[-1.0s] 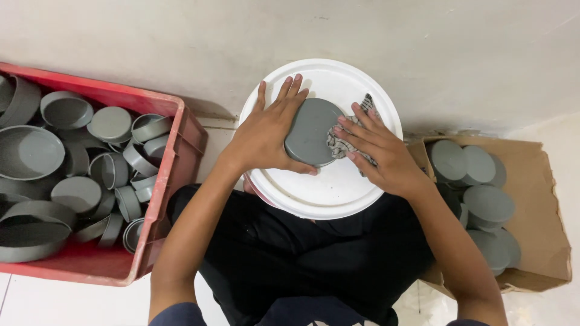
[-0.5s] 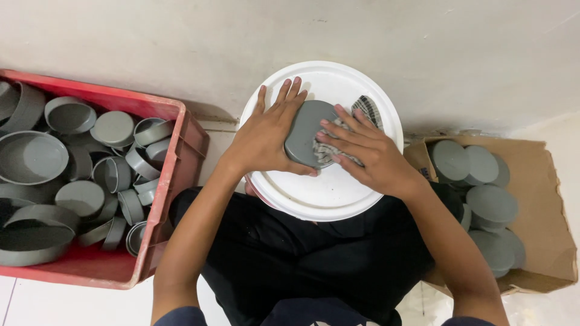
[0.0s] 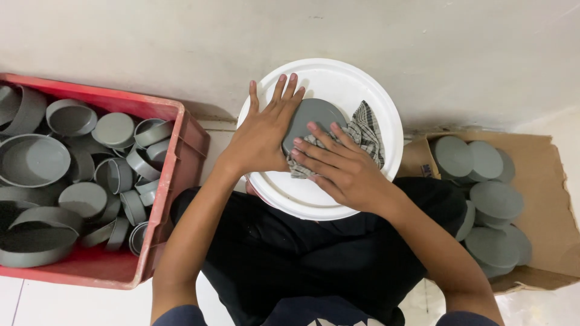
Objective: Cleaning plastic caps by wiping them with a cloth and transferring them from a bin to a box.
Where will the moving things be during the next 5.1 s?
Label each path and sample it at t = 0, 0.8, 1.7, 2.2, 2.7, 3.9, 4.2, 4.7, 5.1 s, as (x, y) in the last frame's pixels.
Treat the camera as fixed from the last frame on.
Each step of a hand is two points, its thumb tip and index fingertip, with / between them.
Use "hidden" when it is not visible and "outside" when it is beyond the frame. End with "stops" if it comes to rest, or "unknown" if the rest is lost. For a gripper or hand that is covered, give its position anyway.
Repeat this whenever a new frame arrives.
checkered cloth: (349, 140) (345, 135) (348, 109) (330, 112) (341, 131) (350, 136) (360, 116) (375, 106) (375, 106)
left hand: (293, 163)/(301, 90) (313, 178)/(298, 94) (317, 182)/(297, 96) (319, 184)/(301, 96) (319, 174)/(301, 97) (319, 174)/(302, 98) (316, 178)/(298, 98) (307, 180)/(297, 86) (294, 166)/(304, 78)
right hand: (307, 175)/(291, 157) (325, 163)/(307, 137) (297, 120)/(294, 105) (328, 122)/(318, 101) (338, 137)/(326, 118) (343, 142)/(329, 124) (359, 113)/(360, 79) (331, 181)/(328, 92) (332, 166)/(334, 78)

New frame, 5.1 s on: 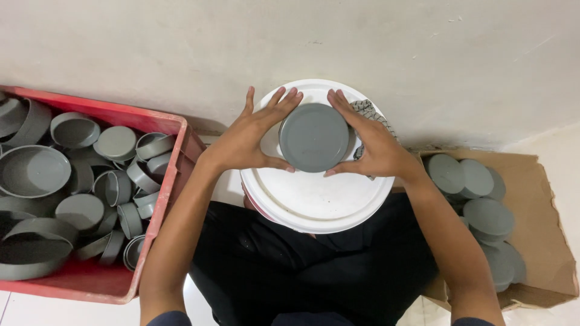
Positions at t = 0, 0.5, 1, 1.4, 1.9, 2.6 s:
gray plastic cap: (314, 138) (314, 144) (315, 147) (314, 147) (315, 153) (316, 161)
checkered cloth: (372, 120) (372, 120) (372, 120) (372, 120) (366, 130) (337, 143)
left hand: (294, 178)/(303, 96) (295, 163)/(306, 133) (298, 142)/(274, 147) (294, 178)/(289, 130) (288, 187)/(285, 113) (312, 202)/(318, 111)
right hand: (329, 178)/(331, 97) (351, 158)/(337, 130) (338, 149)/(340, 134) (331, 179)/(330, 129) (338, 181)/(338, 138) (344, 154)/(335, 133)

